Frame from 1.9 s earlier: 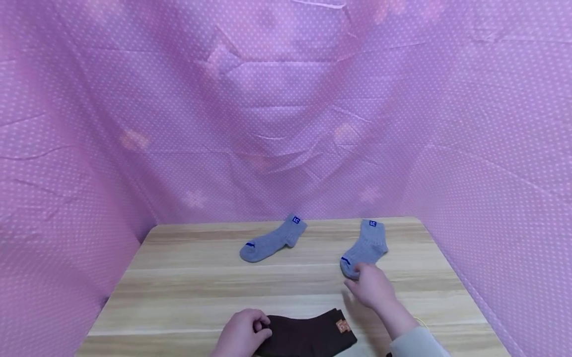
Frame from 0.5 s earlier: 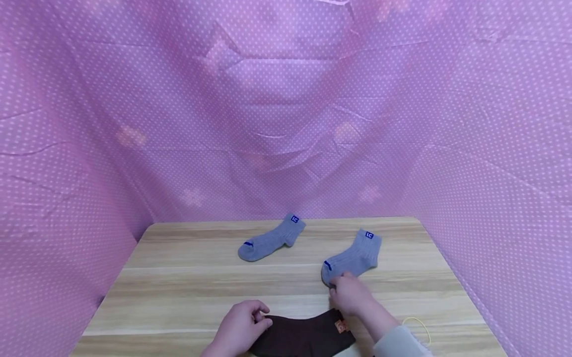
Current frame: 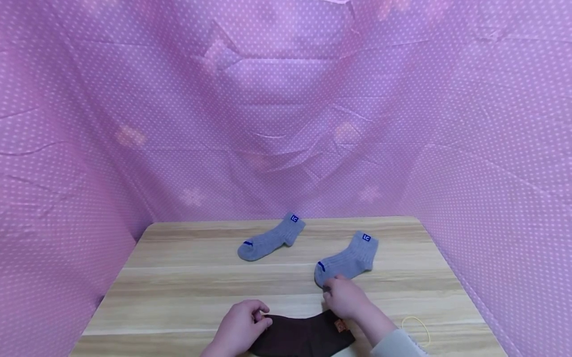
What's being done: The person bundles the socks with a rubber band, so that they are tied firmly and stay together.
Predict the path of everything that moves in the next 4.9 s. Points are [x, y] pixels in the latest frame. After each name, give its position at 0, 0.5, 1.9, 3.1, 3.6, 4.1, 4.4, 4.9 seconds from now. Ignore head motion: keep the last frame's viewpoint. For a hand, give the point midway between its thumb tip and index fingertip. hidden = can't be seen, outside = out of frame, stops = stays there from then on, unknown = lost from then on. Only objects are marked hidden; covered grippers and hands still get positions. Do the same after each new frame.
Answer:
gray sock with blue logo: [349, 262] [345, 264] [319, 276] [315, 285] [312, 286] stops
left hand: [267, 317] [272, 308] [271, 304] [283, 280] [279, 278] [271, 276] stops
right hand: [321, 290] [313, 293] [293, 291] [337, 260] [338, 257] [338, 263] stops

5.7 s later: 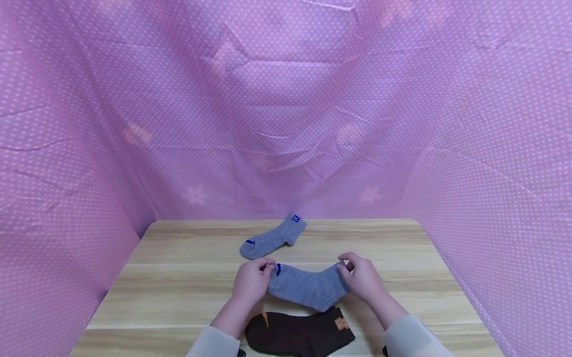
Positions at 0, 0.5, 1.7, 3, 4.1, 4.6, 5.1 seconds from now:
gray sock with blue logo: [309, 287] [305, 296] [301, 322] [300, 331] stops
left hand: [270, 263] [265, 270] [257, 297] [256, 306] [262, 324] [257, 323] [253, 328]
right hand: [333, 262] [332, 269] [326, 295] [325, 308] [331, 317] [335, 316] [335, 322]

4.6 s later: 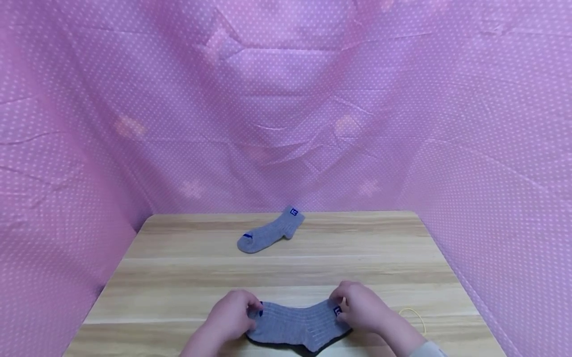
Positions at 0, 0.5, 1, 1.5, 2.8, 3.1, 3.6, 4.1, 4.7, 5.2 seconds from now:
gray sock with blue logo: [273, 231] [273, 231] [273, 231] [273, 231] [273, 227] [275, 231] [281, 239] [284, 243] [288, 248] [290, 251]
left hand: [253, 317] [250, 322] [253, 316] [255, 288] [261, 260] [262, 264] [265, 272] [266, 275] [266, 272] [266, 269]
right hand: [331, 310] [332, 316] [325, 308] [319, 288] [301, 259] [300, 258] [302, 252] [303, 251] [303, 257] [306, 261]

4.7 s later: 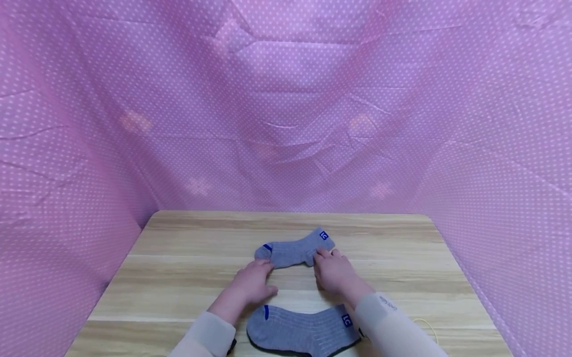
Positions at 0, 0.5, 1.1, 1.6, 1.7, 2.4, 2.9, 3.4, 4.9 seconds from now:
gray sock with blue logo: [296, 252] [298, 255] [296, 258] [296, 259] [297, 259] [298, 261] [302, 266] [302, 270] [300, 287]
left hand: [272, 276] [271, 273] [262, 252] [264, 256] [264, 256] [263, 249] [264, 251] [262, 252] [258, 265]
right hand: [311, 261] [314, 266] [319, 238] [321, 236] [321, 238] [325, 246] [329, 248] [330, 250] [331, 266]

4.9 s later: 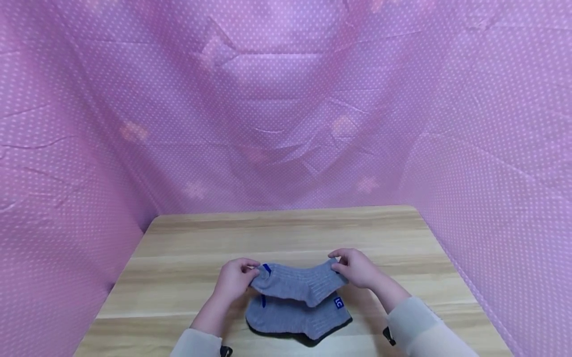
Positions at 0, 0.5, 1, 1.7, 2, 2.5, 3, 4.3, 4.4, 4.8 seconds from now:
gray sock with blue logo: [299, 283] [301, 293] [303, 317] [308, 325] [303, 321] [293, 314] [294, 304] [298, 317] [298, 318] [291, 315]
left hand: [256, 267] [259, 278] [259, 298] [262, 308] [259, 303] [269, 295] [298, 330] [332, 342] [337, 339] [329, 321]
right hand: [327, 261] [329, 270] [330, 290] [332, 300] [330, 298] [322, 292] [324, 299] [405, 298] [410, 299] [407, 304]

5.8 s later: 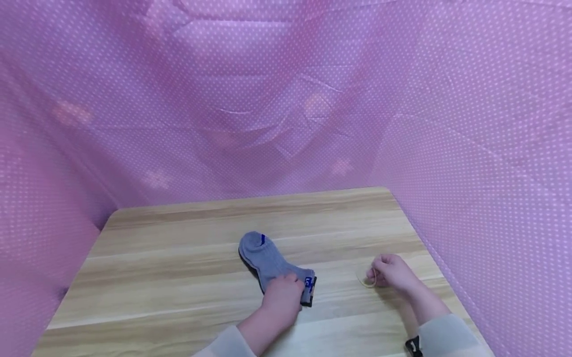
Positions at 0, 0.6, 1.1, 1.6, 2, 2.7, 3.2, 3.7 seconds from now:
gray sock with blue logo: [274, 266] [275, 280] [272, 277] [271, 275] [266, 267] [264, 268] stops
yellow rubber band: [367, 276] [354, 273] [353, 261] [353, 268] [328, 272] [302, 281] [294, 277] [297, 280]
left hand: [297, 299] [302, 298] [300, 296] [295, 292] [291, 288] [290, 289] [289, 286] [292, 278]
right hand: [367, 267] [355, 263] [355, 253] [347, 261] [318, 269] [296, 287] [288, 282] [293, 286]

